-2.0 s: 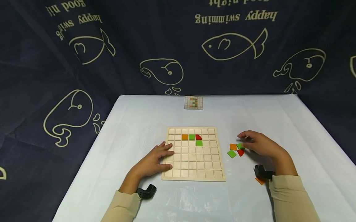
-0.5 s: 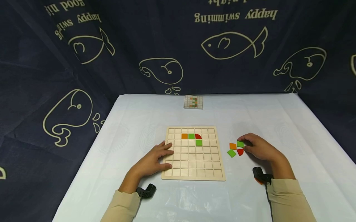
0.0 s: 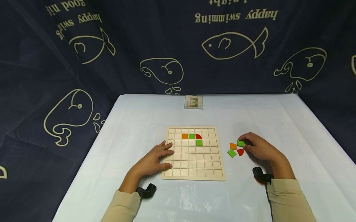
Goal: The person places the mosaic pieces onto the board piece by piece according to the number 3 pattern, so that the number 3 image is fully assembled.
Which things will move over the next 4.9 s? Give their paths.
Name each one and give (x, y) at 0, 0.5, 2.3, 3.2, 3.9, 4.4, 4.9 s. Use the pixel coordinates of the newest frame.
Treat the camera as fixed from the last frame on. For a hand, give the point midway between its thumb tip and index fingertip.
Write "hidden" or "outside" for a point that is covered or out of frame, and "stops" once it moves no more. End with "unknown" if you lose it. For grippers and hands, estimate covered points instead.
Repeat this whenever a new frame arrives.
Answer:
green square tile: (241, 143) (234, 141) (192, 149) stops
right hand: (243, 145) (237, 142) (193, 150) (199, 147) (230, 144) (234, 147) (235, 147)

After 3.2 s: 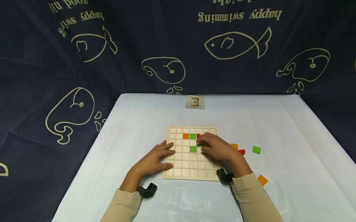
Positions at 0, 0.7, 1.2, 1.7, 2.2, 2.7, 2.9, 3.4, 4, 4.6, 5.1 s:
orange square tile: (235, 146) (235, 146) (235, 146) (234, 146) (232, 144) (221, 143) (215, 143) (208, 144) (203, 147) (201, 149) (201, 149)
right hand: (200, 147) (232, 144) (236, 147) (236, 148) (234, 145) (223, 144) (216, 145) (209, 145) (204, 148) (202, 150) (208, 147)

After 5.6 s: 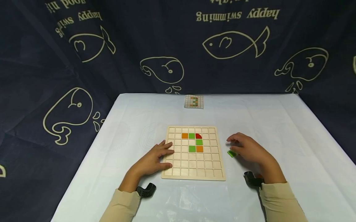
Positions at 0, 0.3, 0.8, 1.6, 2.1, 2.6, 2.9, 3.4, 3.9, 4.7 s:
green square tile: (255, 149) (255, 149) (255, 149) (255, 149) (251, 148) (235, 145) (222, 145) (204, 151) (200, 155) (200, 157)
right hand: (230, 146) (242, 146) (255, 149) (256, 151) (253, 149) (237, 147) (224, 147) (205, 152) (201, 155) (201, 157)

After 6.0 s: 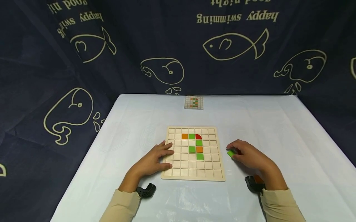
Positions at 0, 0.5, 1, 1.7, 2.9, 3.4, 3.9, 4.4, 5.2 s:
green square tile: (231, 154) (230, 152) (229, 152) (223, 151) (193, 163) stops
right hand: (231, 154) (231, 154) (231, 153) (224, 151) (195, 163) (194, 165) (194, 164) (195, 163) (226, 148)

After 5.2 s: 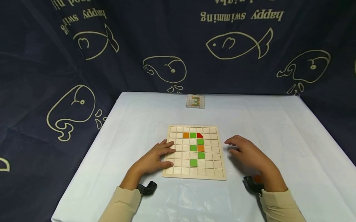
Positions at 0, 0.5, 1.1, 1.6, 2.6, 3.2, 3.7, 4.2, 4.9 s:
red quarter-circle tile: (240, 151) (240, 151) (240, 152) (240, 150) (221, 151) (205, 159) (201, 163) stops
right hand: (228, 148) (239, 152) (241, 154) (239, 153) (220, 153) (204, 161) (201, 165) (201, 164) (218, 158)

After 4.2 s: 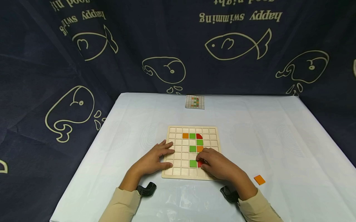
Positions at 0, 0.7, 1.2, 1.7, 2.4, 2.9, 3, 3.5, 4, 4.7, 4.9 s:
orange square tile: (260, 179) (260, 179) (260, 179) (260, 179) (258, 176) (258, 174) (258, 174) (256, 170) (246, 162) (210, 155) (200, 157)
right hand: (200, 165) (218, 159) (243, 161) (258, 172) (258, 174) (257, 175) (257, 175) (256, 173) (246, 165) (211, 157) (200, 159)

